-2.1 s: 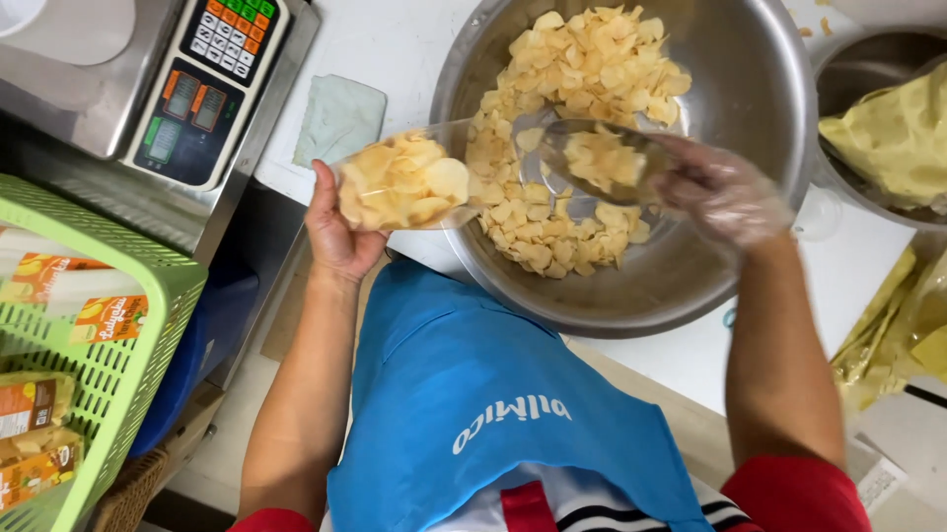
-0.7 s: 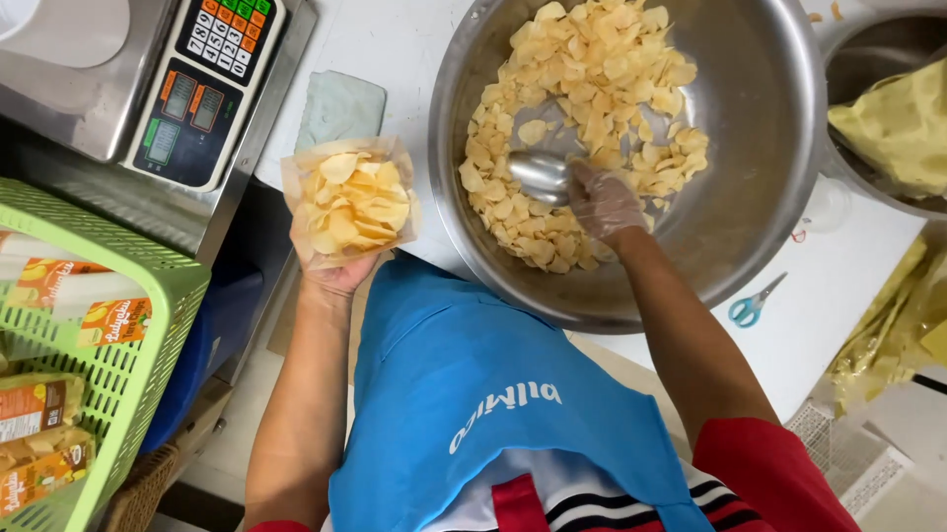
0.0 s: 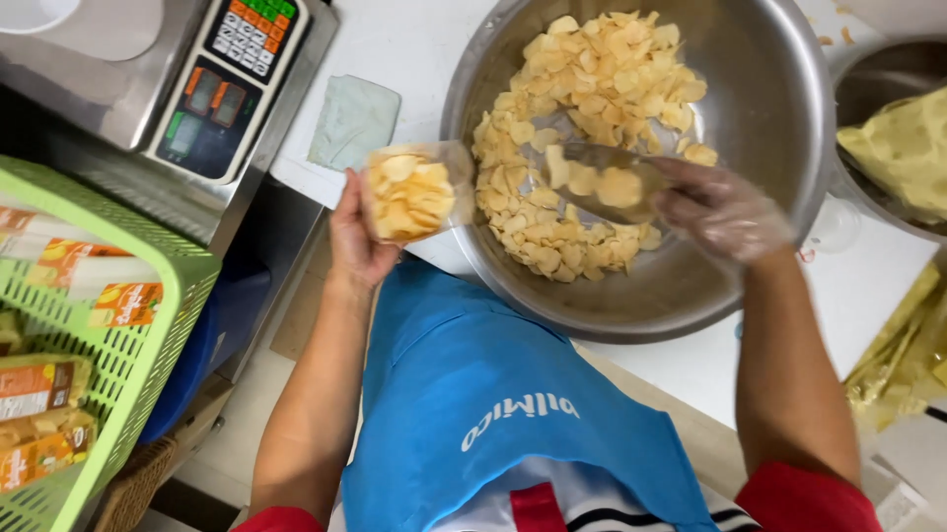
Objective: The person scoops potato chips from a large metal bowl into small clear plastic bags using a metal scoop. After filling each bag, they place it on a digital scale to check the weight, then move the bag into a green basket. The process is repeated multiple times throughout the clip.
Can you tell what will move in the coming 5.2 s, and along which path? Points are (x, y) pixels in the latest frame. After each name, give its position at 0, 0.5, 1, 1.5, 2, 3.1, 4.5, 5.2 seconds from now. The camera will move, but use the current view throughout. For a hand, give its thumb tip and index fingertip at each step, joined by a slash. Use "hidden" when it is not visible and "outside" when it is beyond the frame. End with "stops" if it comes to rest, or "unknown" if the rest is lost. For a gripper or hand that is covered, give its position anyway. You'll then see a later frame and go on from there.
metal scoop: (607, 182) (607, 160) (522, 110) (493, 76) (483, 60) (508, 139) (596, 199) (583, 182)
clear chip bag with orange label: (416, 192) (492, 201) (496, 175) (459, 155) (449, 129) (297, 48) outside outside
left hand: (350, 166)/(401, 158) (424, 178)/(468, 179) (436, 141)/(466, 158) (411, 116)/(426, 103) (435, 190)/(436, 80) (344, 127)/(267, 7) (344, 67)/outside outside
right hand: (660, 205)/(639, 165) (731, 173)/(690, 117) (570, 179)/(570, 145) (508, 148)/(512, 112) (498, 134)/(518, 104) (508, 171)/(517, 156) (617, 221)/(628, 210) (600, 224)/(608, 195)

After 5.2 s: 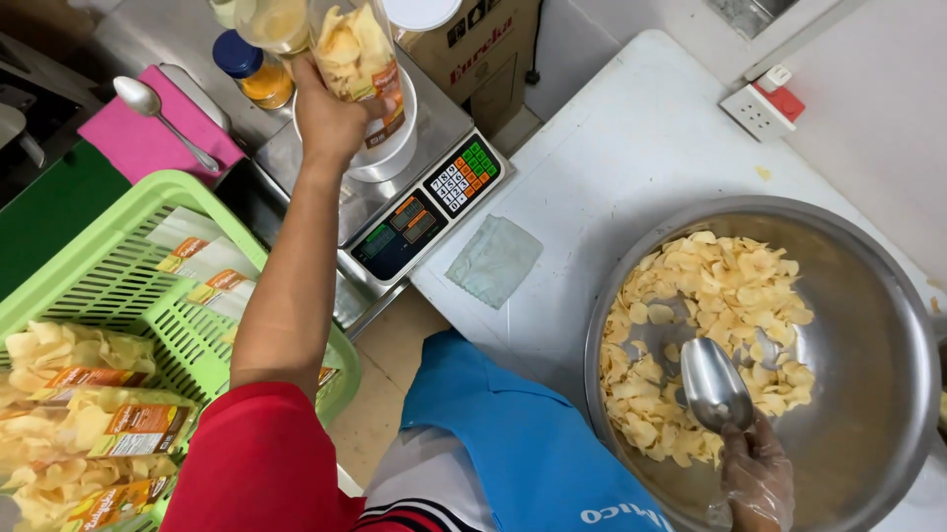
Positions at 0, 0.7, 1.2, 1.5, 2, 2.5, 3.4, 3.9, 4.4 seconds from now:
metal scoop: (715, 384) (716, 383) (714, 391) (712, 388) (726, 397) (699, 377) (663, 372) (688, 425) (774, 431)
clear chip bag with orange label: (357, 66) (358, 99) (350, 96) (359, 89) (328, 109) (118, 397) (142, 452) (137, 479) (137, 479)
clear chip bag with orange label: (320, 375) (320, 375) (320, 375) (320, 375) (320, 375) (320, 375) (320, 375) (320, 375) (313, 331)
left hand: (396, 101)/(331, 57) (373, 114)/(273, 30) (369, 96)/(286, 30) (390, 100)/(277, 24) (319, 129)/(226, 107) (113, 441)/outside (138, 467)/(58, 453) (214, 405)/(211, 400) (229, 414)/(246, 394)
right hand: (729, 431)/(736, 404) (723, 427)/(735, 406) (720, 435)/(738, 412) (719, 433)/(732, 409) (742, 439)/(752, 417) (724, 410)/(721, 404) (683, 408)/(681, 392) (683, 481)/(697, 461) (779, 478)/(796, 461)

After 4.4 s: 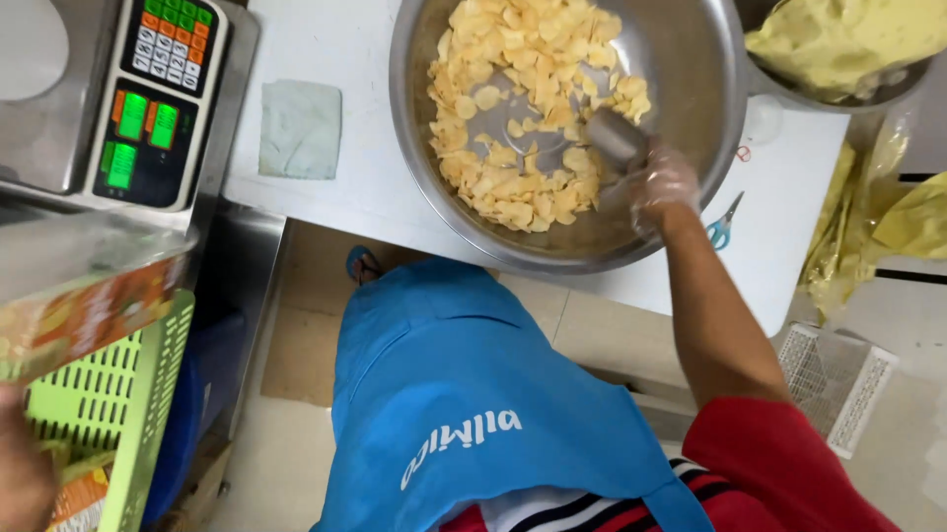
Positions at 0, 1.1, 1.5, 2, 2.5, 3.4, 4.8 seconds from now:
metal scoop: (617, 139) (573, 138) (520, 208) (604, 125) (561, 129) (494, 122) (547, 113)
clear chip bag with orange label: (92, 293) (398, 204) (444, 183) (492, 157) (505, 160) (448, 186) (354, 189)
left hand: (35, 417)/(42, 389) (422, 229)/(425, 238) (461, 200)/(465, 201) (502, 165)/(503, 177) (519, 175)/(522, 184) (381, 169)/(425, 156) (290, 190)/(344, 153)
right hand: (636, 179)/(645, 155) (605, 155)/(595, 129) (548, 205)/(533, 189) (669, 126)/(632, 104) (638, 126)/(604, 114) (547, 88)/(515, 77) (571, 127)/(570, 101)

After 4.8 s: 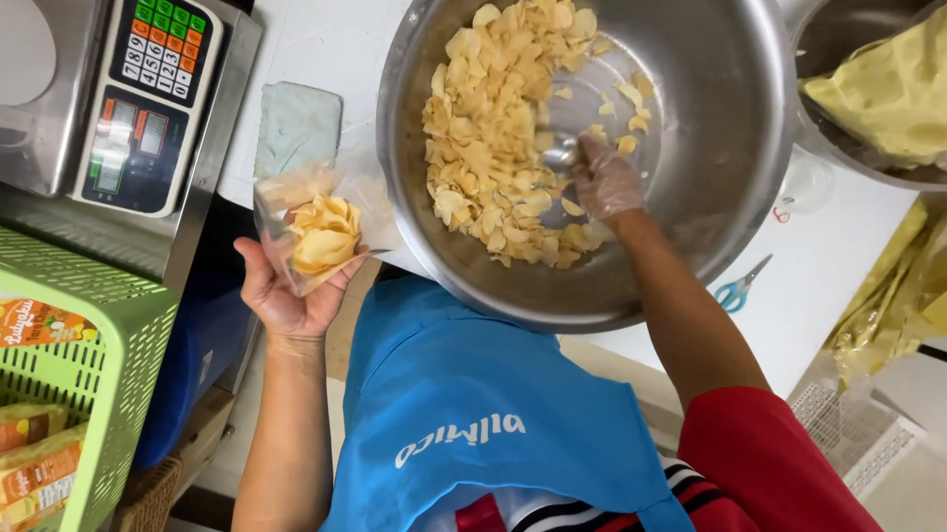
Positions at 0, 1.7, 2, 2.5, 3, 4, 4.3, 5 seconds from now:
metal scoop: (553, 151) (545, 171) (608, 135) (564, 156) (473, 227) (497, 224) (508, 190) (475, 199)
clear chip bag with orange label: (321, 222) (442, 203) (379, 203) (339, 221) (348, 242) (437, 210) (446, 196) (457, 201)
left hand: (234, 239)/(302, 197) (346, 204)/(414, 185) (320, 204)/(387, 182) (254, 210)/(322, 173) (259, 225)/(323, 191) (344, 191)/(419, 178) (374, 187)/(429, 181) (361, 187)/(431, 180)
right hand: (576, 171)/(581, 140) (640, 207)/(611, 136) (666, 189)/(658, 143) (576, 185)/(587, 167) (493, 246)/(488, 229) (611, 212)/(542, 179) (595, 204)/(563, 162) (625, 211)/(560, 160)

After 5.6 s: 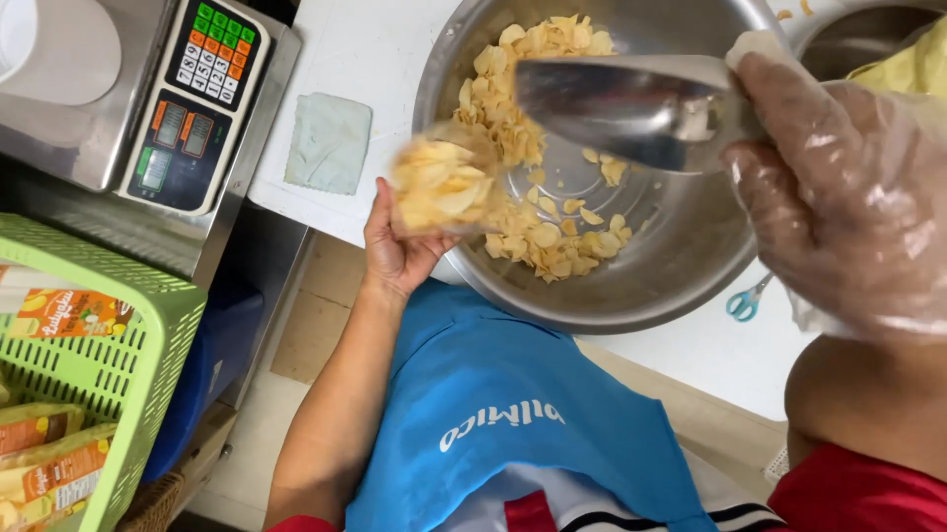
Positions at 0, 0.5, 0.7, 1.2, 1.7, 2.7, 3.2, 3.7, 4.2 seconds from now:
metal scoop: (624, 111) (600, 185) (560, 187) (517, 213) (587, 191) (520, 140) (503, 141) (525, 140) (561, 208)
clear chip bag with orange label: (444, 183) (362, 191) (344, 187) (350, 194) (438, 198) (480, 214) (444, 224) (431, 194) (448, 180)
left hand: (379, 185)/(436, 166) (319, 172)/(379, 155) (314, 191)/(366, 171) (315, 195)/(366, 177) (376, 190)/(421, 180) (438, 163)/(459, 174) (395, 212)/(436, 160) (430, 244)/(430, 144) (440, 223)/(421, 140)
right hand: (741, 144)/(741, 68) (632, 214)/(637, 201) (581, 231)/(584, 216) (545, 228)/(539, 203) (669, 193)/(649, 154) (540, 200)/(546, 183) (496, 185)/(513, 171) (528, 189)/(541, 171) (573, 220)/(573, 228)

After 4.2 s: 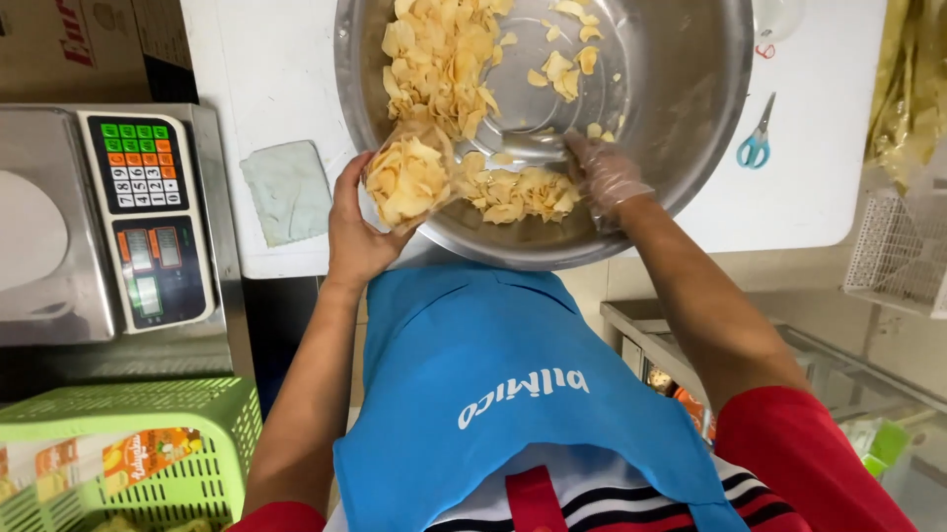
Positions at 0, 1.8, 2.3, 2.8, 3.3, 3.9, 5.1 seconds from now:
metal scoop: (530, 149) (474, 121) (564, 173) (566, 165) (574, 146) (557, 139) (532, 160)
clear chip bag with orange label: (410, 177) (380, 193) (346, 178) outside outside outside outside
left hand: (424, 221)/(366, 152) (398, 231)/(328, 170) (375, 211)/(299, 160) outside outside outside outside
right hand: (547, 156)/(551, 162) (572, 125)/(543, 84) (597, 202)/(594, 198) (597, 201)/(598, 172) (601, 189)/(609, 161) (581, 185)/(590, 155) (558, 201)/(566, 172)

